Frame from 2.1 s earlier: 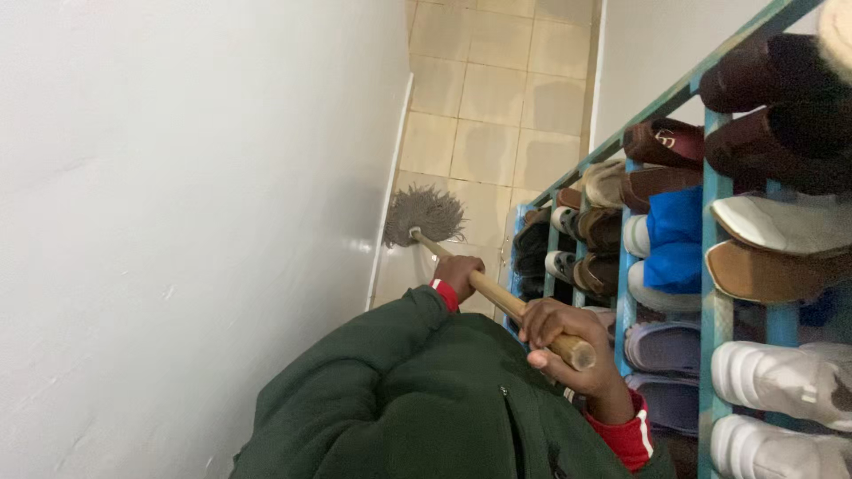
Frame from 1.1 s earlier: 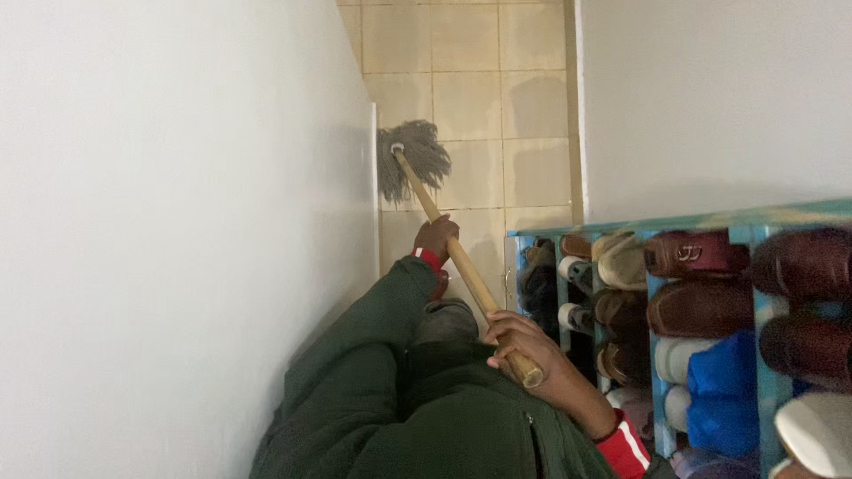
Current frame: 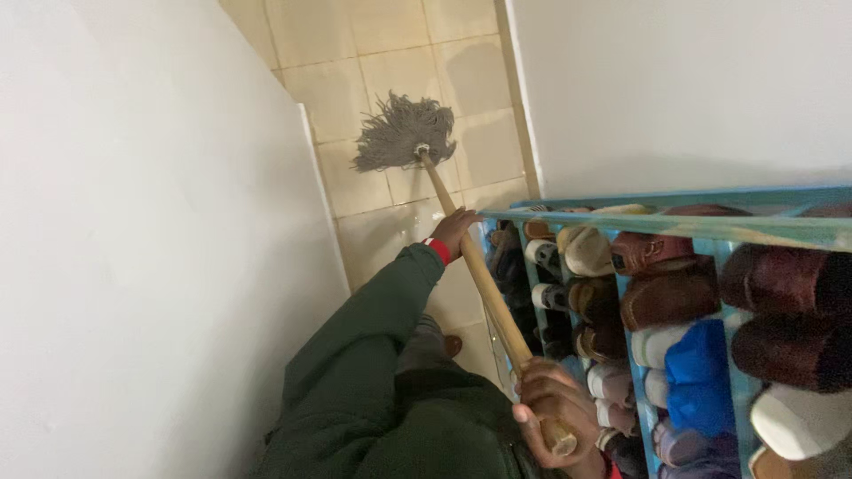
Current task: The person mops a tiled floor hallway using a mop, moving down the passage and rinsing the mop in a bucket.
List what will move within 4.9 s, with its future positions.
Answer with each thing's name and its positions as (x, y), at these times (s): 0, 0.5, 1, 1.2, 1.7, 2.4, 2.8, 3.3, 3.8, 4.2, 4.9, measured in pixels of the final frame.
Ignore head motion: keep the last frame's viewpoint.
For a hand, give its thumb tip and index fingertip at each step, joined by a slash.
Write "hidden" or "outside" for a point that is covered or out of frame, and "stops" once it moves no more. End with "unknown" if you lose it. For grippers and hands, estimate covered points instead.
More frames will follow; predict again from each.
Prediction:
grey string mop with wooden handle: (474, 259) (508, 285) (495, 315) (480, 322) (463, 330) (470, 304) (414, 208) (404, 137) (484, 132) (533, 160) (496, 161)
left hand: (470, 241)/(482, 217) (506, 260)/(517, 246) (495, 290)/(488, 286) (474, 294)/(472, 287) (450, 277)/(441, 265) (456, 269)/(455, 269) (410, 194)/(414, 189) (406, 140)/(407, 110) (478, 128)/(494, 109) (526, 169)/(538, 156) (484, 185)/(474, 182)
right hand: (515, 394)/(526, 408) (500, 407)/(516, 423) outside outside (534, 473)/(559, 474) (536, 414)/(563, 414) (455, 305)/(466, 296) (452, 218)/(461, 212) (505, 218)/(514, 217) (540, 231)/(549, 238) (610, 190)/(617, 200)

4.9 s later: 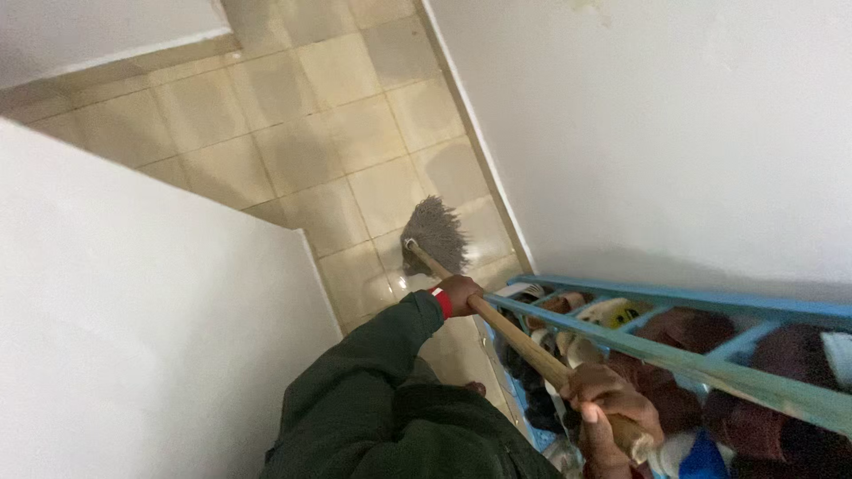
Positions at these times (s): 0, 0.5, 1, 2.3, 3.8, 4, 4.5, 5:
grey string mop with wooden handle: (487, 314) (401, 275) (353, 265) (508, 357) (346, 143) (370, 141) (421, 151) (422, 154)
left hand: (480, 307)/(470, 305) (400, 263)/(393, 262) (360, 266)/(342, 238) (487, 326)/(489, 314) (364, 166)/(340, 127) (385, 162)/(368, 122) (440, 170)/(438, 151) (434, 182)/(428, 179)
right hand: (585, 402)/(594, 407) (494, 352)/(491, 341) (405, 346)/(409, 336) outside (378, 202)/(387, 195) (393, 192)/(408, 187) (399, 200)/(406, 191) (437, 145)/(460, 148)

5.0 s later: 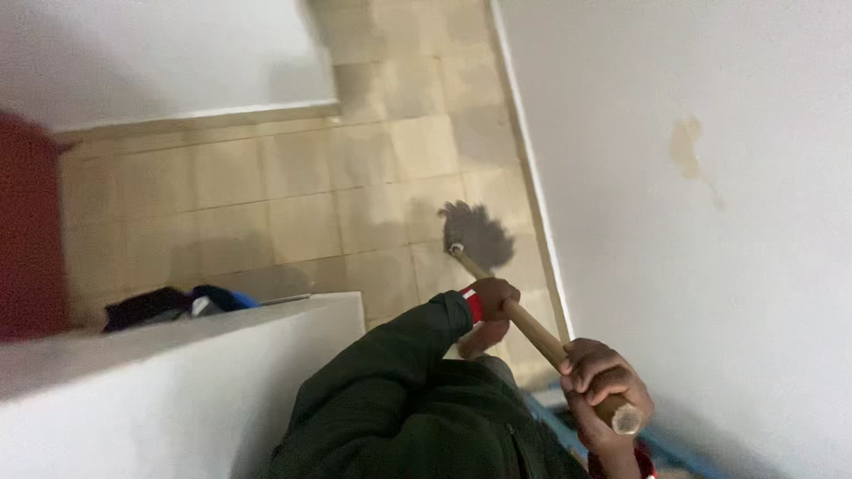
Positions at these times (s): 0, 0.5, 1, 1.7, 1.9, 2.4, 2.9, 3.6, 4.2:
grey string mop with wooden handle: (518, 314) (479, 274) (504, 274) (412, 197) (388, 188) (405, 165) (487, 123) (394, 142) (359, 125)
left hand: (511, 314)/(506, 308) (465, 272)/(455, 265) (481, 275)/(473, 265) (408, 216)/(403, 208) (387, 202)/(385, 199) (397, 185)/(391, 184) (476, 159)/(465, 158) (387, 168)/(383, 175) (354, 170)/(344, 165)
right hand: (562, 373)/(589, 395) (553, 295)/(575, 293) (594, 287)/(587, 274) (471, 178)/(467, 167) (431, 159)/(428, 151) (470, 118)/(467, 108) (575, 35)/(561, 30) (460, 60)/(445, 51) (403, 29)/(399, 20)

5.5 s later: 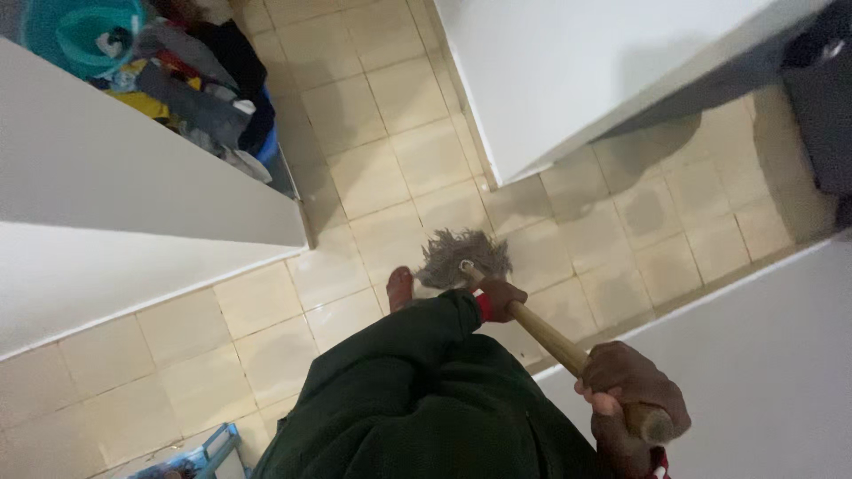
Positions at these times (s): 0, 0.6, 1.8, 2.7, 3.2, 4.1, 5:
grey string mop with wooden handle: (526, 318) (421, 195) (474, 238) (383, 61) (440, 73) (581, 224) (399, 142)
left hand: (524, 310)/(520, 306) (433, 188)/(424, 188) (453, 237)/(443, 228) (379, 96)/(378, 90) (421, 84)/(426, 73) (543, 233)/(540, 224) (402, 151)/(396, 151)
right hand: (600, 383)/(614, 390) (449, 259)/(462, 260) (591, 261)/(600, 246) (455, 31)/(456, 19) (492, 97)/(498, 81) (719, 251)/(717, 252) (434, 149)/(453, 145)

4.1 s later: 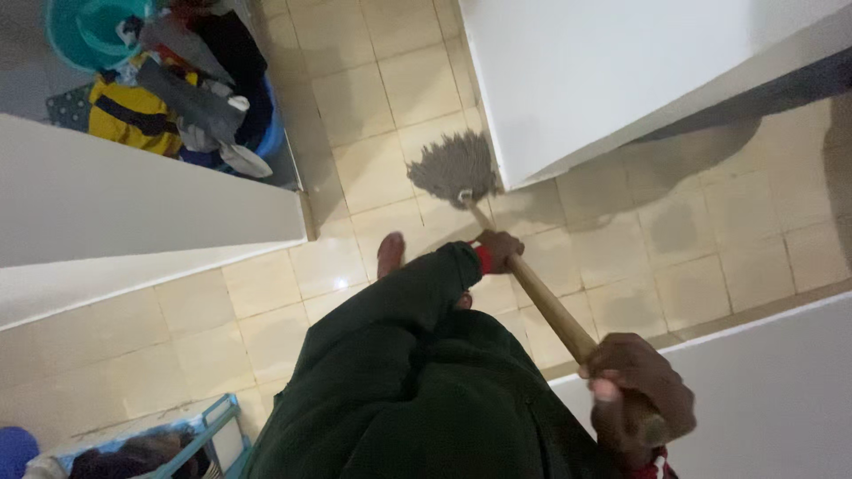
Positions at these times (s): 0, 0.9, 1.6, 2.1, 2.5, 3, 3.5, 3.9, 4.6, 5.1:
grey string mop with wooden handle: (527, 278) (341, 174) (329, 156) (369, 125) (336, 76) outside outside outside outside outside
left hand: (514, 266)/(512, 255) (371, 169)/(366, 168) (367, 182)/(360, 169) (388, 150)/(381, 141) (365, 84)/(356, 95) outside outside outside outside outside
right hand: (600, 378)/(607, 374) (316, 216)/(333, 214) (322, 104)/(336, 101) (386, 55)/(413, 61) (365, 74)/(380, 48) outside outside outside outside outside

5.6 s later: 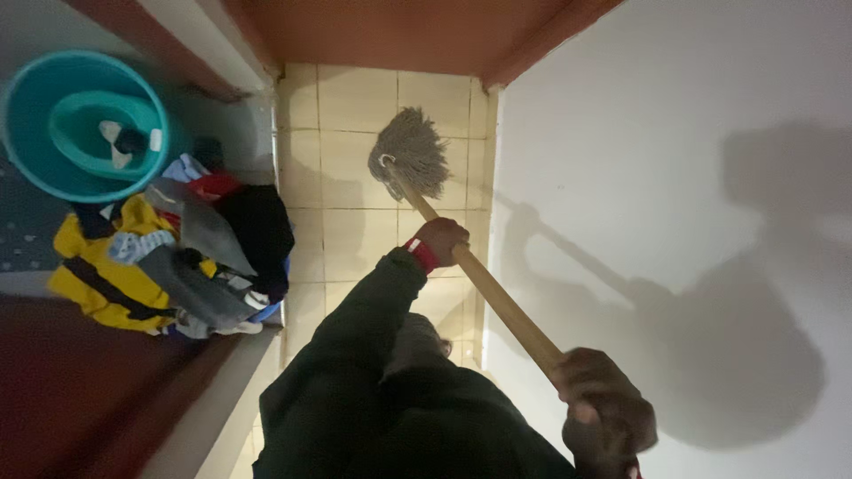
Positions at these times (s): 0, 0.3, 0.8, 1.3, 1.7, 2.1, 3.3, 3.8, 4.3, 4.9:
grey string mop with wooden handle: (474, 269) (461, 302) (503, 416) outside outside outside outside outside outside outside
left hand: (463, 255)/(459, 249) (451, 272)/(446, 270) (487, 347)/(477, 344) (511, 427)/(514, 418) (455, 440)/(454, 432) (383, 426)/(381, 422) outside outside outside outside
right hand: (589, 402)/(589, 393) (592, 442)/(597, 433) outside outside outside outside outside outside outside outside

